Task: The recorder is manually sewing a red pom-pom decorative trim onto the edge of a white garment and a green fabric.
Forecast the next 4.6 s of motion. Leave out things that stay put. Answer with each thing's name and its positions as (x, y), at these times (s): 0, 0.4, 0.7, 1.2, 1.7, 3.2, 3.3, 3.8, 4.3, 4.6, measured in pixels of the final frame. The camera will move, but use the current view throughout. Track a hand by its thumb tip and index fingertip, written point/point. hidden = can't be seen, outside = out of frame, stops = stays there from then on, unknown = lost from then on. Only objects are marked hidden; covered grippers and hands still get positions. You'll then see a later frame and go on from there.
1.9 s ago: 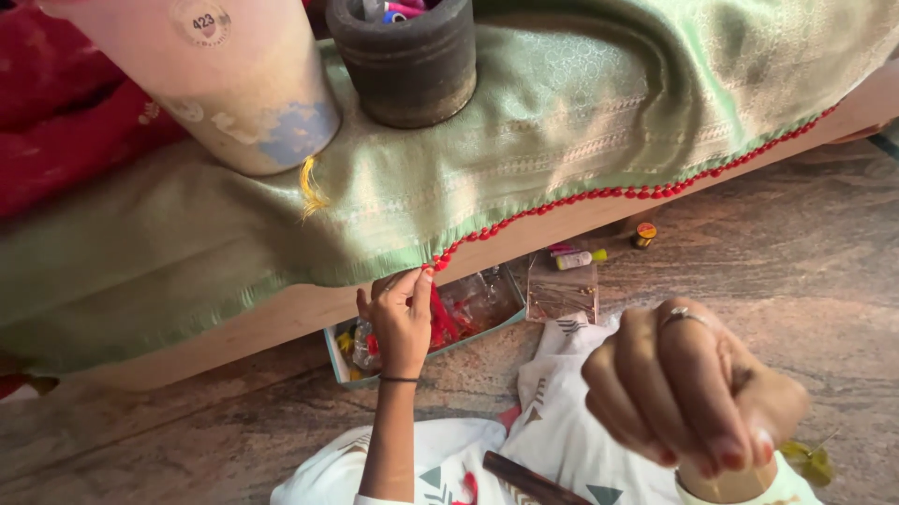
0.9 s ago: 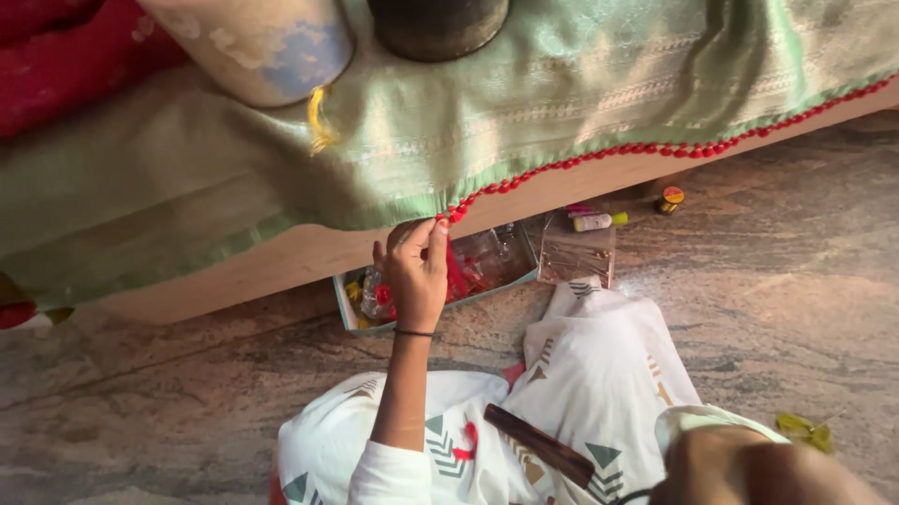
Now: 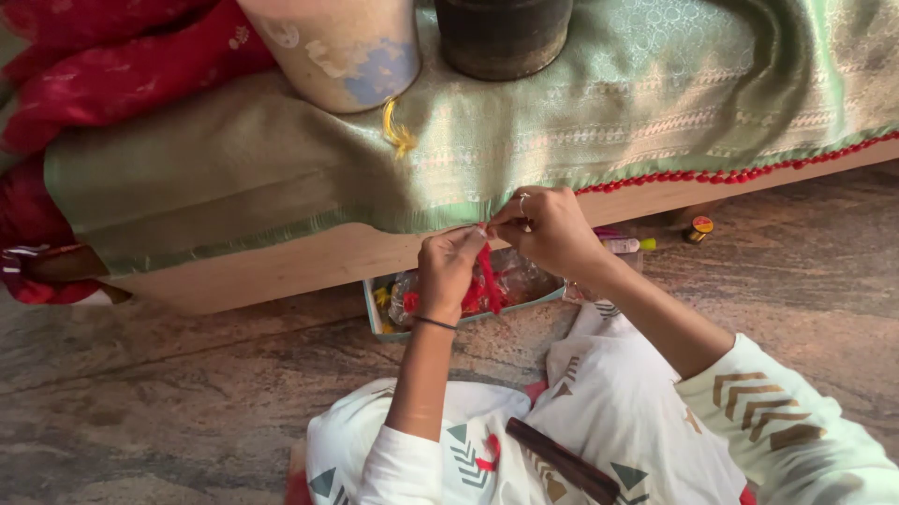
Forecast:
right hand: (501, 230)/(492, 223) (464, 202)/(461, 205) (458, 211)/(469, 207) (509, 229)/(492, 220) (531, 243)/(524, 235) (475, 222)/(463, 220) (494, 228)/(474, 223) (523, 231)/(512, 224) (520, 234)/(507, 227) (561, 231)/(550, 226)

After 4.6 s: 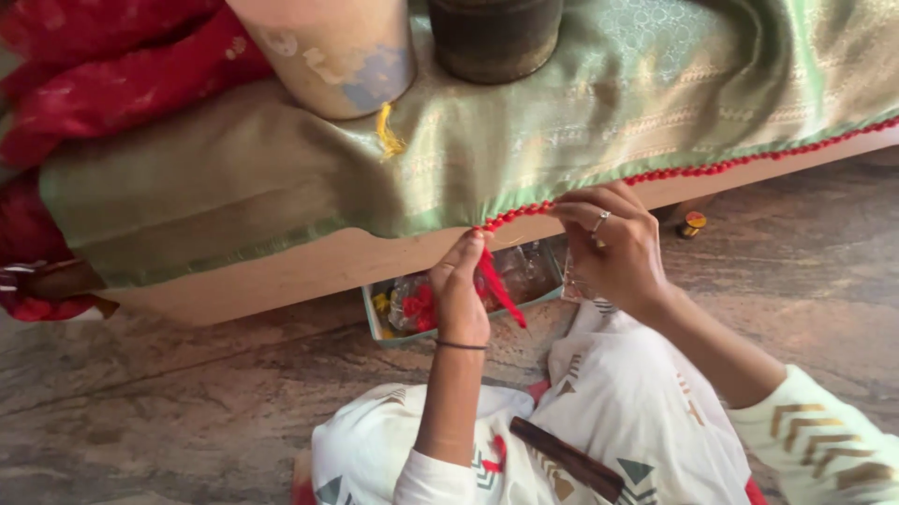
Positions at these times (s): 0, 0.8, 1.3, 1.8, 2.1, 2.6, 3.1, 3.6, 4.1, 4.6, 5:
red thread skein: (499, 288) hidden hidden (498, 286) (503, 293) (488, 258) (501, 270) (490, 266) (494, 276) (493, 269) (496, 285)
right hand: (559, 233)/(548, 228) (500, 241)/(492, 234) (457, 227)/(454, 219) (496, 244)/(489, 234) (507, 241)/(500, 230) (527, 224)/(517, 212) (512, 234)/(531, 206) (506, 229)/(505, 228) (504, 229)/(502, 226) (494, 223)/(491, 225) (490, 220)/(486, 224)

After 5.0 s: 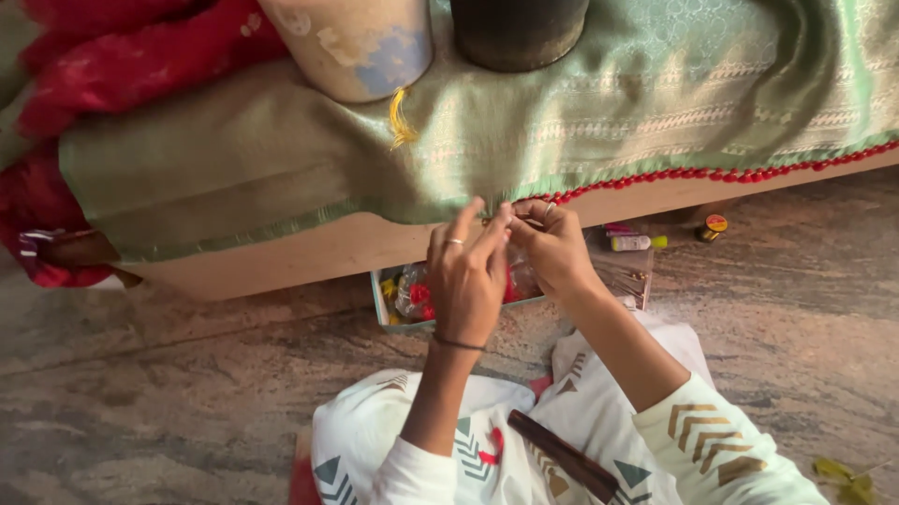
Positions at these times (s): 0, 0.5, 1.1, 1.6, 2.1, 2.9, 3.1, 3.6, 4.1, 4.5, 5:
red thread skein: (510, 283) (506, 274) (506, 265) (512, 268) (510, 272) (507, 263) (505, 262) (503, 267) (514, 258) (513, 289) (510, 258)
left hand: (502, 238)/(503, 214) (489, 220)/(486, 219) (492, 223)/(486, 218) (491, 217)/(493, 220) (483, 215)/(489, 224) (488, 212)/(487, 217) (487, 209)/(482, 213) (494, 210)/(493, 215) (504, 208)/(504, 204) (506, 208)/(501, 204) (494, 203)/(495, 205)
right hand: (507, 215)/(503, 219) (506, 230)/(509, 228) (508, 224)/(502, 211) (518, 220)/(515, 213) (502, 232)/(504, 209) (519, 227)/(513, 224) (518, 226)/(517, 224) (514, 224)/(518, 223) (522, 206)/(526, 194) (520, 204)/(514, 193) (508, 222)/(508, 207)

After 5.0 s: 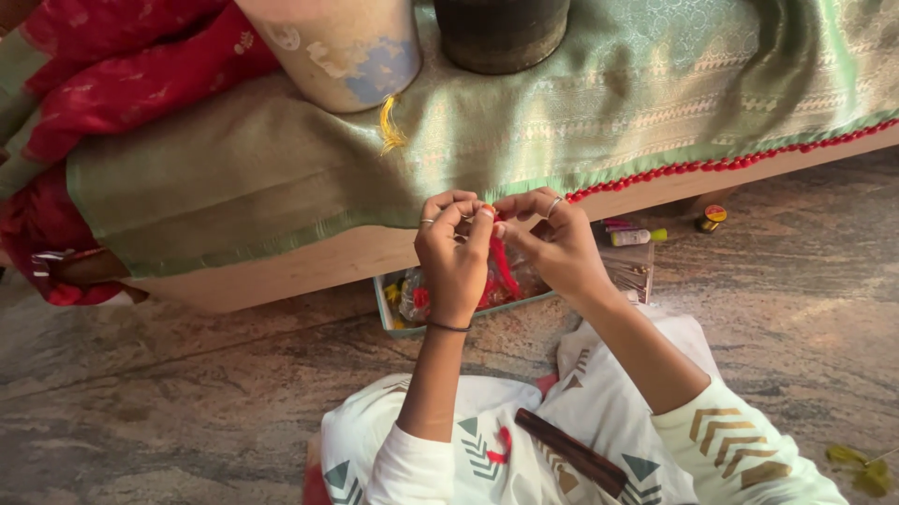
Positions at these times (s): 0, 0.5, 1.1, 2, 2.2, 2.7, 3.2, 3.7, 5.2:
black-handled scissors: hidden hidden hidden outside outside outside (647, 373) (628, 335) (666, 274)
red thread skein: (503, 264) (508, 267) (517, 249) (499, 248) (506, 284) (512, 261) (508, 281) (518, 282) (510, 280)
green fabric with red trim: (500, 137) (503, 138) (507, 127) (521, 130) (537, 151) (567, 142) (576, 154) (589, 155) (562, 155)
left hand: (484, 210)/(485, 212) (493, 212)/(491, 214) (486, 211)/(513, 226) (491, 228)/(481, 203) (503, 218)/(485, 225) (479, 235)/(479, 233) (483, 234)/(485, 232) (485, 237)/(484, 238) (499, 233)/(509, 232)
right hand: (499, 228)/(499, 213) (511, 218)/(513, 219) (527, 208)/(527, 202) (591, 400)/(589, 393) outside outside (667, 425)/(680, 432) (651, 371)/(659, 394) (678, 324)/(702, 305)

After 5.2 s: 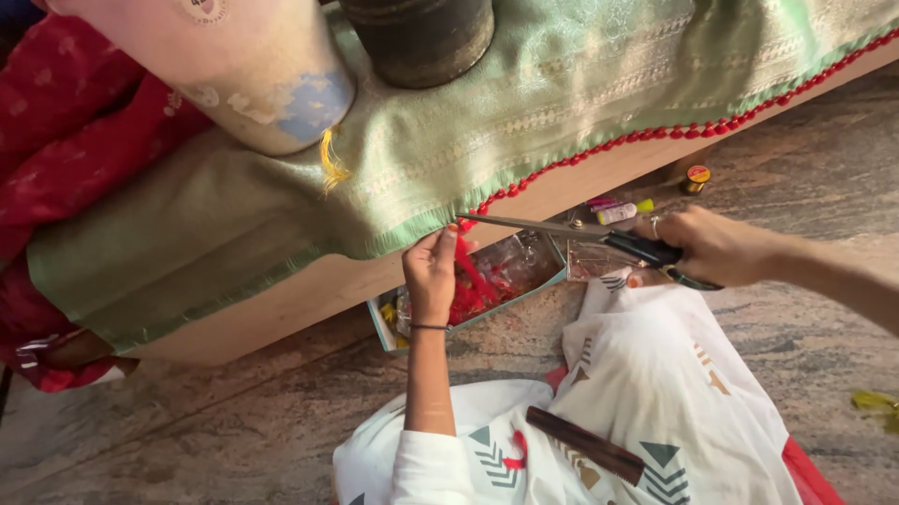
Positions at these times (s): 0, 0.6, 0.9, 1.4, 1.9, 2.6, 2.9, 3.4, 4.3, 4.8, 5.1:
black-handled scissors: (601, 237) (587, 224) (558, 224) (549, 226) (551, 226) (569, 241) (662, 391) (623, 480) stops
red thread skein: (472, 271) (470, 298) (464, 291) (462, 300) (464, 295) (468, 298) (463, 287) (472, 288) (560, 348) stops
green fabric with red trim: (449, 149) (438, 154) (430, 155) (427, 162) (432, 161) (434, 153) (434, 153) (434, 153) (434, 153) (434, 153) (406, 148)
left hand: (452, 229)/(463, 226) (456, 241)/(471, 233) (455, 242)/(468, 241) (453, 244)/(465, 239) (454, 246)/(468, 241) (455, 245)/(467, 243) (450, 245)/(463, 242) (453, 246)/(471, 241) (426, 279)/(426, 278) (437, 245)/(428, 250) (441, 220)/(433, 214)
right hand: (629, 283)/(653, 260) (637, 261)/(656, 227) (619, 254)/(642, 222) (616, 254)/(629, 221) (613, 262)/(604, 213) (620, 267)/(621, 243) (674, 418)/(680, 405) (552, 352)/(542, 333) (683, 393)/(692, 385) (620, 350)/(603, 321) (583, 378)/(575, 360)

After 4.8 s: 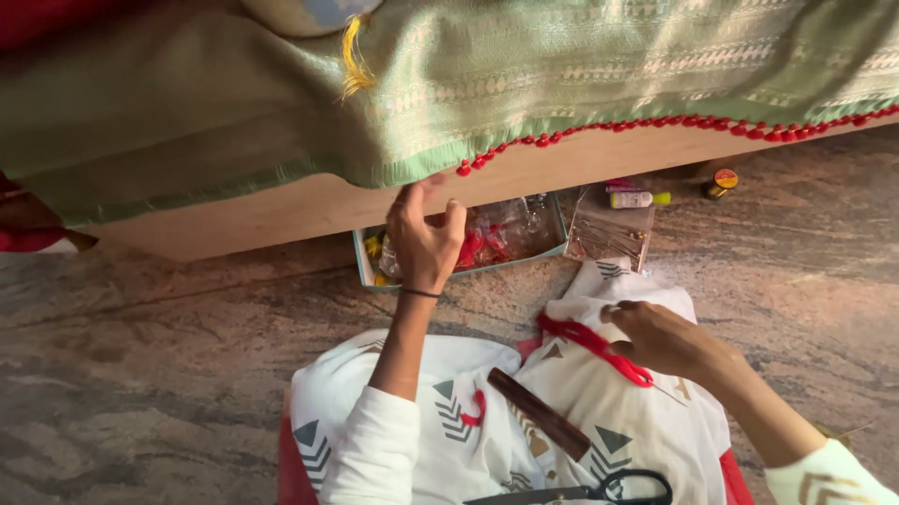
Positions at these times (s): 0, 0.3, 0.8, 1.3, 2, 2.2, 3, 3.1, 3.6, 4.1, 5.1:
green fabric with red trim: (471, 84) (477, 81) (475, 98) (477, 93) (477, 99) (474, 101) (479, 101) (482, 99) (479, 100) (487, 97) (496, 96)
left hand: (455, 203)/(444, 206) (468, 177)/(458, 169) (456, 190)/(459, 183) (424, 174)/(444, 167) (475, 189)/(477, 185) (474, 190)/(476, 183) (473, 187)/(474, 188) (474, 188)/(475, 188) (496, 183)/(505, 176) (467, 193)/(479, 175) (542, 195)/(542, 179)
right hand: (613, 351)/(602, 319) (568, 371)/(564, 351) (511, 227)/(499, 220) (531, 197)/(528, 193) (602, 153)/(584, 146) (531, 182)/(521, 173) (505, 188)/(507, 174) (502, 190)/(505, 178) (534, 199)/(547, 171) (780, 123)/(742, 122) (870, 82)/(851, 98)

